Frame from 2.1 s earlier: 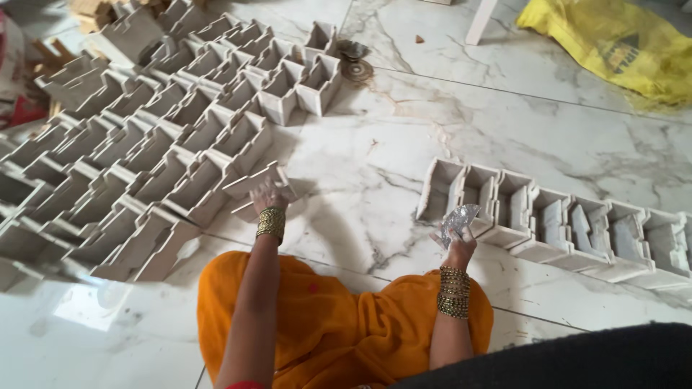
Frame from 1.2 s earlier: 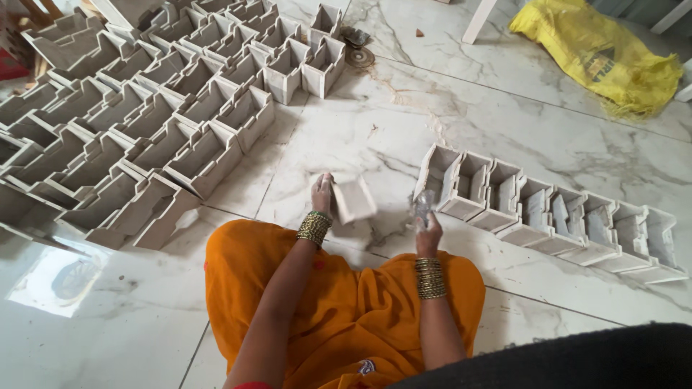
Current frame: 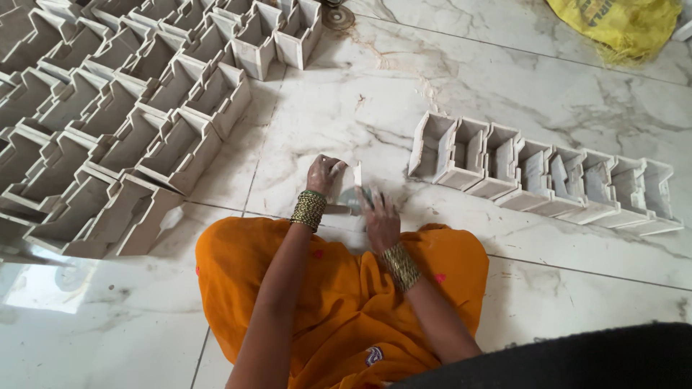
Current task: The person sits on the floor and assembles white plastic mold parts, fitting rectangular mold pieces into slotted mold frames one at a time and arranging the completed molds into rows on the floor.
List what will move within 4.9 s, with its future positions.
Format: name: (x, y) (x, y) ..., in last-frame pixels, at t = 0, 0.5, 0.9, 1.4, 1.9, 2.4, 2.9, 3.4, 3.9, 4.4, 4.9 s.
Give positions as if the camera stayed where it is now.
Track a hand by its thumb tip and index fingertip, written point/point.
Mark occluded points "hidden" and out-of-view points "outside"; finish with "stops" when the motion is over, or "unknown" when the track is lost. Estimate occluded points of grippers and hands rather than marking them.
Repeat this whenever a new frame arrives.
white U-shaped mold piece: (343, 188) (348, 190) (348, 190) (351, 191) (347, 173) (354, 186) (365, 188) (362, 191) (361, 191) (391, 192) (411, 168)
worn gray sanding disc: (358, 199) (356, 212) (360, 173) (363, 174) (372, 220) (373, 182) (369, 202) (377, 183) (411, 185) (453, 195) (455, 194)
left hand: (348, 156)/(346, 156) (353, 155)/(346, 156) (355, 152)/(352, 154) (357, 155)/(354, 156) (332, 150)/(332, 149) (343, 169)/(350, 169) (337, 173)/(362, 171) (340, 174)/(356, 170) (352, 177)/(361, 176) (399, 212)/(400, 210) (425, 192)/(428, 184)
right hand: (373, 201)/(355, 177) (375, 217)/(356, 192) (378, 179)/(360, 151) (380, 179)/(362, 151) (387, 225)/(368, 201) (391, 187)/(372, 155) (383, 215)/(367, 184) (393, 192)/(376, 157) (415, 204)/(415, 166) (446, 197)/(458, 172) (454, 196)/(462, 180)

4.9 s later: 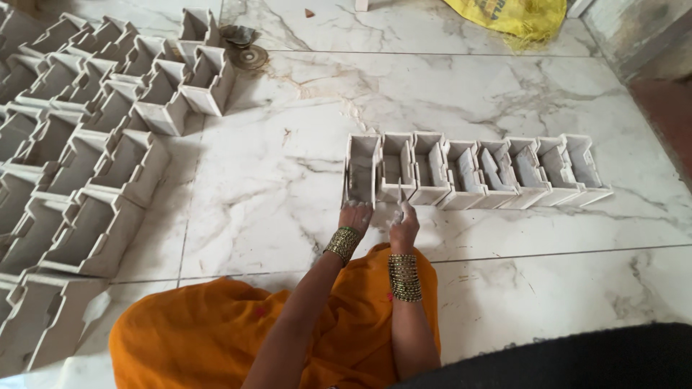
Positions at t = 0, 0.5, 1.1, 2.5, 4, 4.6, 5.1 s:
white U-shaped mold piece: (205, 86) (205, 86) (205, 86) (206, 96) (249, 188) (265, 214) (273, 218)
white U-shaped mold piece: (212, 70) (212, 70) (212, 70) (212, 78) (170, 218) stops
worn gray sanding disc: (400, 201) (391, 200) (385, 205) (337, 254) (327, 221) (318, 207) (295, 233)
left hand: (372, 205)/(374, 196) (373, 187)/(376, 175) (366, 183)/(378, 167) (221, 98)/(219, 96) (250, 184)/(238, 172) (247, 177)/(252, 178) (270, 177)/(274, 179)
right hand: (399, 204)/(402, 187) (390, 209)/(392, 192) (379, 211)/(383, 199) (352, 269)/(340, 249) (329, 219)/(324, 205) (325, 215)/(314, 190) (321, 238)/(290, 223)

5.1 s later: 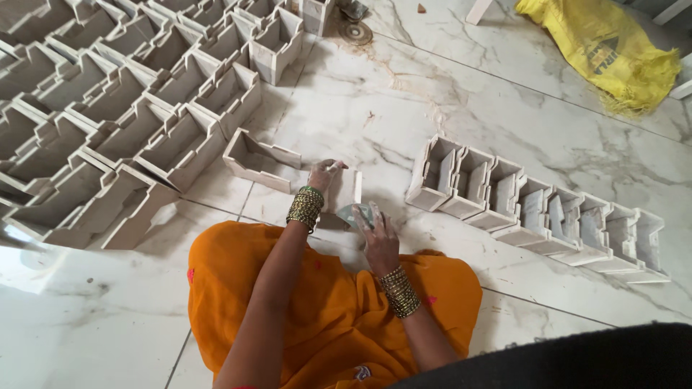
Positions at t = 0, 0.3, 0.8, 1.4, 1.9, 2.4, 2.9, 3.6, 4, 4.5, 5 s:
white U-shaped mold piece: (343, 193) (345, 195) (346, 192) (347, 194) (347, 194) (346, 193) (351, 187) (371, 193) (366, 190) (363, 180) (360, 183)
worn gray sanding disc: (355, 214) (361, 191) (358, 218) (363, 212) (366, 176) (370, 216) (350, 214) (380, 191) (371, 208) (378, 195) (371, 206)
left hand: (348, 154)/(349, 158) (353, 152)/(350, 161) (350, 148)/(351, 160) (352, 149)/(351, 160) (351, 149)/(353, 160) (339, 144)/(356, 152) (324, 146)/(335, 162) (386, 209)/(360, 166) (341, 179)/(366, 184) (364, 179)/(357, 168) (349, 172)/(359, 171)
right hand: (376, 227)/(355, 203) (379, 198)/(359, 173) (379, 229)/(356, 203) (382, 225)/(362, 197) (379, 190)/(365, 161) (388, 233)/(371, 208) (360, 227)/(349, 201) (391, 201)/(386, 172) (379, 211)/(378, 186) (377, 216)/(380, 181) (385, 217)/(376, 188)

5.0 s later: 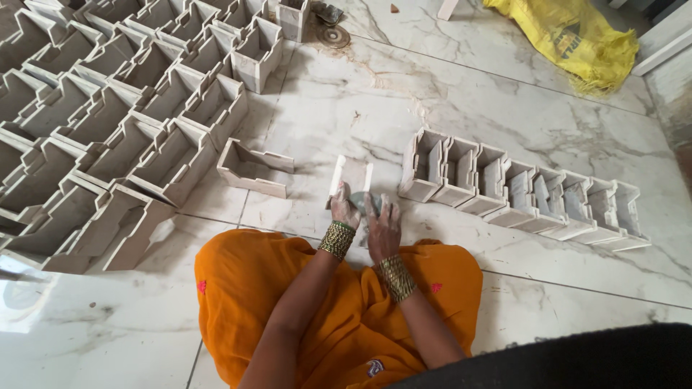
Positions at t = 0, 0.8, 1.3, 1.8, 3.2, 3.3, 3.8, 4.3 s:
worn gray sanding disc: (364, 202) (367, 187) (359, 210) (398, 196) (375, 197) (377, 195) (386, 186) (389, 178)
left hand: (339, 171)/(349, 169) (341, 170)/(345, 167) (337, 170)/(339, 167) (312, 166)/(317, 157) (331, 159)/(337, 174) (335, 161)/(340, 178) (345, 164)/(336, 158) (323, 154)/(334, 167)
right hand: (379, 212)/(367, 184) (378, 194)/(369, 166) (372, 226)/(362, 194) (396, 213)/(398, 189) (389, 216)/(378, 186) (389, 213)/(379, 184) (395, 206)/(386, 177) (389, 189)/(396, 182)

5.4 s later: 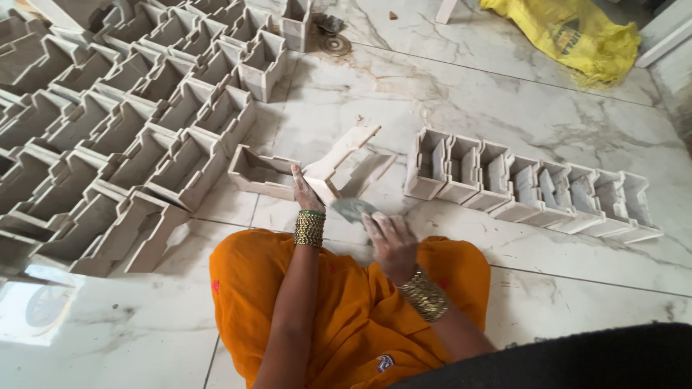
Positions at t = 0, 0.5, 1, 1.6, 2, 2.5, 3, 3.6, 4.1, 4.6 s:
white U-shaped mold piece: (341, 168) (346, 171) (336, 167) (325, 168) (323, 174) (340, 198) (348, 187) (352, 188) (384, 161) (400, 156)
worn gray sanding disc: (354, 211) (367, 210) (420, 174) (370, 197) (375, 201) (408, 201) (402, 202) (424, 198) stops
left hand: (287, 159)/(308, 155) (291, 157)/(309, 157) (282, 164)/(318, 153) (313, 163)/(332, 150) (312, 162)/(334, 150) (312, 167)/(333, 165) (327, 153)/(341, 155) (342, 194)/(331, 168) (372, 169)/(364, 141) (387, 160)/(383, 130)
right hand: (376, 229)/(369, 215) (376, 218)/(384, 204) (424, 181)/(434, 180) (370, 210)/(378, 208) (384, 210)/(394, 215) (408, 203)/(408, 206) (404, 208)/(404, 207) (428, 207)/(426, 208) (430, 212)/(428, 213) (427, 214)/(424, 213)

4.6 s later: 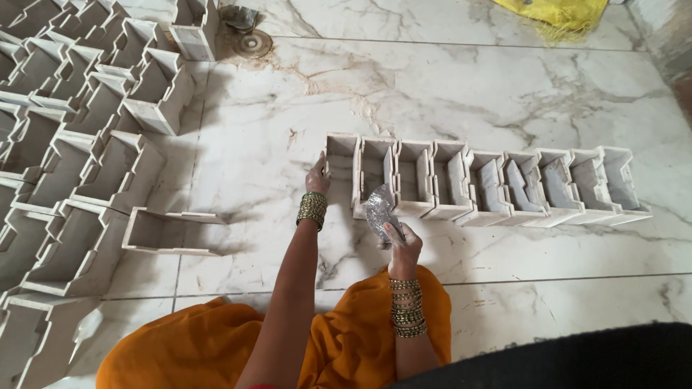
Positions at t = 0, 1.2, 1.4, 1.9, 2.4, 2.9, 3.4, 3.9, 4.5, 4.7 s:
white U-shaped mold piece: (171, 232) (161, 228) (196, 225) (228, 251) (266, 223) (273, 243) (281, 240) (272, 243) (280, 241) (283, 240)
worn gray sanding disc: (379, 212) (367, 203) (368, 202) (371, 204) (358, 221) (318, 235) (309, 246) (298, 239) (299, 240) (300, 245)
left hand: (337, 165)/(325, 133) (215, 198)/(202, 186) (251, 215)/(238, 209) (271, 217)/(252, 226) (252, 193)/(253, 185) (247, 193)/(273, 211) (258, 191)/(282, 209) (261, 188)/(272, 190) (276, 191)/(279, 189) (271, 186)/(279, 195)
right hand: (387, 224)/(385, 223) (362, 207)/(367, 197) (362, 207)/(368, 195) (361, 205)/(368, 190) (349, 212)/(352, 197) (314, 236)/(301, 225) (304, 259)/(291, 240) (294, 245)/(283, 221) (295, 249)/(288, 219) (298, 256)/(292, 227)

